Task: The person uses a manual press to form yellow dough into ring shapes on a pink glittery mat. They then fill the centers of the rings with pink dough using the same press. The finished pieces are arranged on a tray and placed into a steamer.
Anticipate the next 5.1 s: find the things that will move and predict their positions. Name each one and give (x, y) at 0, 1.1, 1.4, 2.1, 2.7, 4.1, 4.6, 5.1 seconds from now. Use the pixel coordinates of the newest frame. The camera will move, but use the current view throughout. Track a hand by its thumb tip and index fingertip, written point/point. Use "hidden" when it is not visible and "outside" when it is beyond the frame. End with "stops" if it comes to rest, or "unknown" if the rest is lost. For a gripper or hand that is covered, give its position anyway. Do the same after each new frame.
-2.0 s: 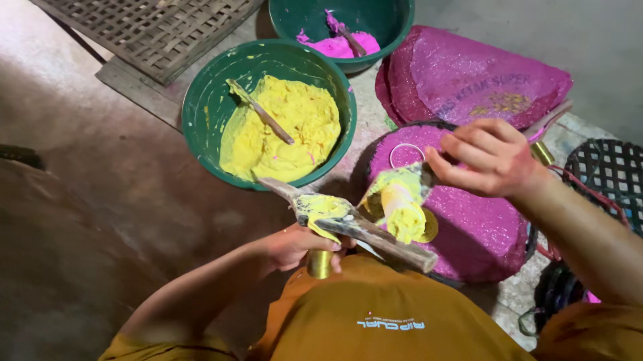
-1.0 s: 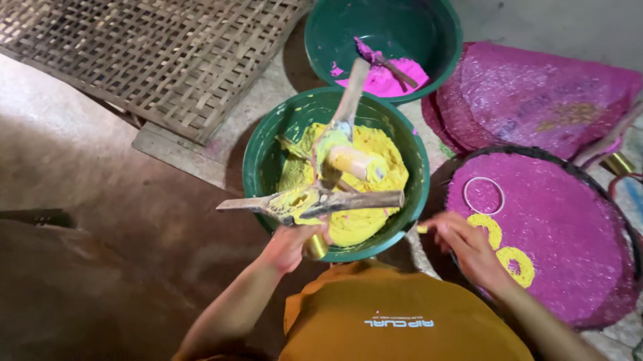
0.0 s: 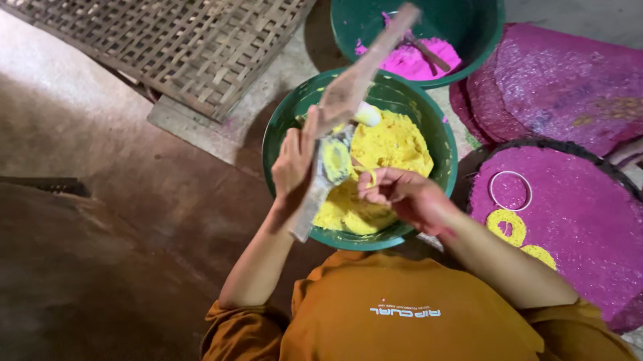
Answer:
wooden dough press with brass barrel: (335, 140) (265, 155) (261, 151) (340, 180) (325, 171) (297, 134) (307, 127) (290, 101)
wooden spatula with yellow dough: (360, 168) (340, 162) (356, 205) (385, 188) (366, 180) (338, 134) (369, 140) (343, 185)
left hand: (304, 137)/(311, 105) (286, 158)/(248, 135) (282, 156)/(246, 134) (360, 194)/(358, 158) (335, 184)/(334, 151) (313, 133)/(287, 103) (332, 143)/(310, 110) (311, 138)/(308, 126)
right hand: (393, 199)/(370, 180) (355, 181)/(349, 162) (372, 212)/(360, 203) (390, 200)/(376, 184) (410, 192)/(398, 181) (374, 160)/(355, 125) (379, 149)/(369, 126) (376, 188)/(368, 154)

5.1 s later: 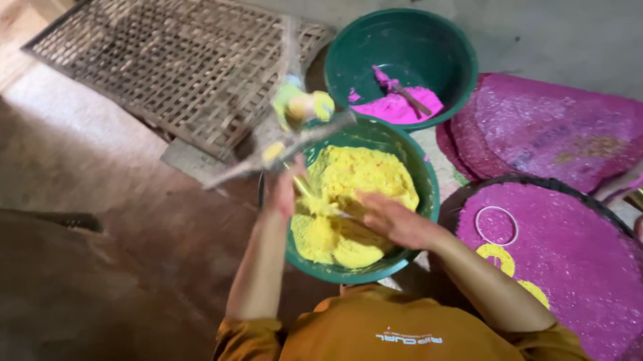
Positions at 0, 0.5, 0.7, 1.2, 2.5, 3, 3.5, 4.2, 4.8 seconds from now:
wooden dough press with brass barrel: (281, 135) (486, 254) (566, 313) outside outside (585, 267) (597, 255) outside outside
thin white ring mold: (496, 226) (496, 226) (496, 226) (496, 226) (496, 226) (496, 226) (496, 226) (496, 226) (549, 233)
left hand: (301, 168)/(299, 157) (482, 258)/(486, 249) (555, 328)/(572, 304) (620, 304)/(630, 272) (575, 220)/(618, 208) (506, 199)/(522, 197) (528, 187)/(540, 191) (557, 277)/(553, 231) (555, 258)/(554, 203)
right hand: (363, 213)/(354, 181) (578, 280)/(587, 216) (600, 350)/outside outside outside/(616, 336) (628, 291)/(621, 333) (637, 282)/(624, 307) outside outside

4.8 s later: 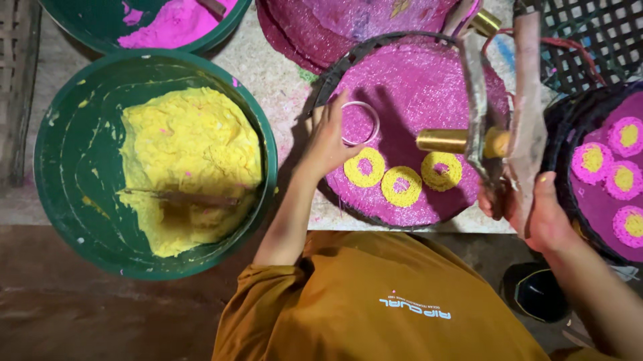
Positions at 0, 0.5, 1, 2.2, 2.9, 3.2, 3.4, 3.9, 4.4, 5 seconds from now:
wooden dough press with brass barrel: (494, 142) (392, 134) (361, 121) (489, 102) (513, 141) (526, 140) (540, 130) (437, 340) outside outside
wooden spatula with yellow dough: (181, 198) (181, 198) (181, 198) (181, 198) (181, 198) (181, 198) (181, 198) (181, 198) (181, 198) (151, 188)
thin white ring mold: (358, 123) (345, 135) (345, 135) (353, 124) (352, 125) (363, 100) (362, 92) (361, 72) stops
left hand: (367, 149)/(346, 91) (282, 71)/(333, 58) (261, 76)/(286, 87) (368, 144)/(336, 97) (373, 139)/(347, 94) (386, 123)/(360, 68) (447, 126)/(432, 36) (405, 317)/(419, 306) outside (30, 269)/outside
right hand: (558, 176)/(490, 169) (433, 139)/(426, 172) (392, 124)/(410, 151) (533, 140)/(489, 135) (541, 184)/(495, 178) (551, 188)/(501, 177) (541, 186)/(504, 174) outside/(492, 302) (346, 353)/(324, 312) (157, 218)/(161, 206)

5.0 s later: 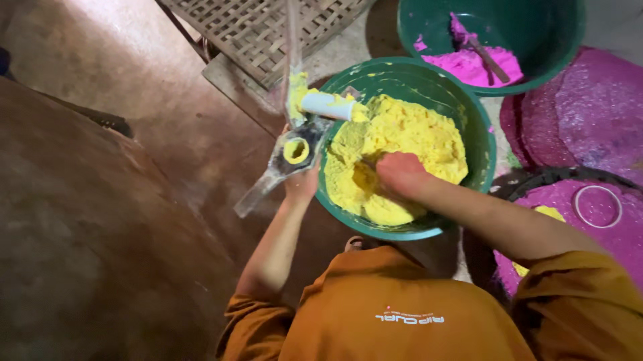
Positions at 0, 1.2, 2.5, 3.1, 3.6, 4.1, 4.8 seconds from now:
wooden dough press with brass barrel: (298, 135) (401, 160) (385, 151) (357, 100) (349, 70) (499, 210) (638, 348)
wooden spatula with yellow dough: (372, 160) (449, 169) (407, 166) (392, 162) (398, 161) (375, 173) (375, 173)
left hand: (320, 149)/(300, 127) (402, 187)/(397, 130) (395, 172)/(390, 123) (369, 117)/(354, 84) (357, 93)/(335, 62) (449, 240)/(471, 212) (600, 347)/(636, 328)
right hand: (385, 184)/(390, 179) (477, 178)/(463, 170) (441, 175)/(432, 162) (417, 182)/(405, 156) (413, 176)/(406, 160) (634, 184)/(638, 117) outside

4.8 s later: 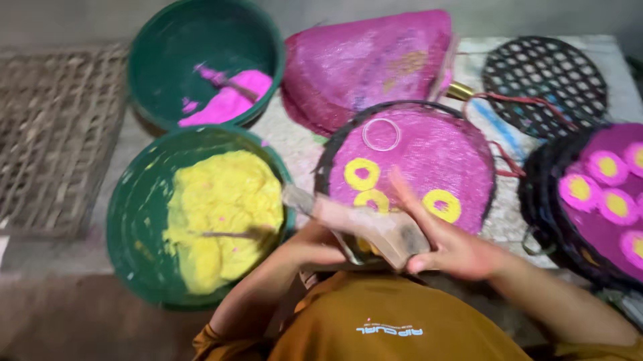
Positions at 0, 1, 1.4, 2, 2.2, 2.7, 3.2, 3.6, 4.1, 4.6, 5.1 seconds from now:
wooden dough press with brass barrel: (377, 236) (494, 187) (479, 183) (451, 180) (410, 195) (383, 157) (386, 152) (376, 163) (482, 157) (529, 160) (517, 162)
thin white ring mold: (381, 134) (381, 134) (381, 134) (382, 173) (371, 167) (371, 167) (371, 167) (371, 167) (370, 159) (380, 152) (380, 152)
round black tray with pink glittery mat: (407, 180) (398, 173) (413, 174) (412, 168) stops
left hand: (354, 258)/(374, 220) (343, 215)/(325, 196) (375, 204)/(358, 158) (387, 184)/(357, 136) (340, 132)/(383, 114) (316, 119)/(326, 122) (327, 113)/(335, 118) (317, 126)/(326, 128) (373, 201)/(370, 149) (377, 138)/(352, 100) (361, 189)/(355, 164)
right hand: (411, 268)/(395, 187) (496, 249)/(477, 229) (481, 239)/(465, 214) (471, 232)/(447, 216) (456, 208)/(425, 234) (422, 167)/(426, 196) (415, 159)/(428, 185) (407, 171)/(415, 200) (531, 181)/(481, 193) (574, 193)/(505, 202) (559, 194)/(492, 200)

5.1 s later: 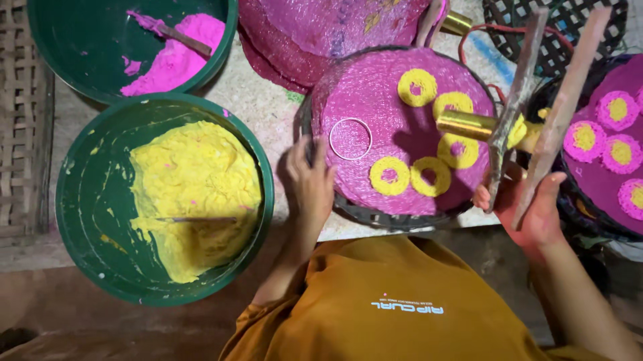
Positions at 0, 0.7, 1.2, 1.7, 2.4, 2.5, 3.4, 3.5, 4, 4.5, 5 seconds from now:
wooden dough press with brass barrel: (522, 132) (439, 141) (362, 142) (373, 131) (434, 144) (455, 143) (584, 193) (567, 184) (444, 336) (263, 360) (10, 320)
thin white ring mold: (351, 138) (351, 138) (351, 138) (351, 138) (355, 158) (358, 158) (417, 134) (420, 138) (401, 138) (401, 138) hidden
left hand: (338, 169)/(328, 142) (362, 146)/(345, 111) (269, 96)/(294, 107) (288, 87)/(307, 101) (359, 148)/(351, 113) (361, 174)/(353, 126) (417, 158)/(424, 98) (429, 162)/(434, 98) (427, 321)/(440, 300) (248, 357)/(252, 331) (62, 326)/(42, 315)
right hand: (571, 176)/(489, 176) (477, 167)/(442, 190) (396, 150)/(403, 171) (399, 143)/(411, 146) (474, 162)/(465, 183) (503, 173)/(473, 184) (602, 254)/(539, 231) (578, 245)/(526, 234) (502, 347)/(504, 281) outside/(349, 339) (91, 255)/(75, 236)

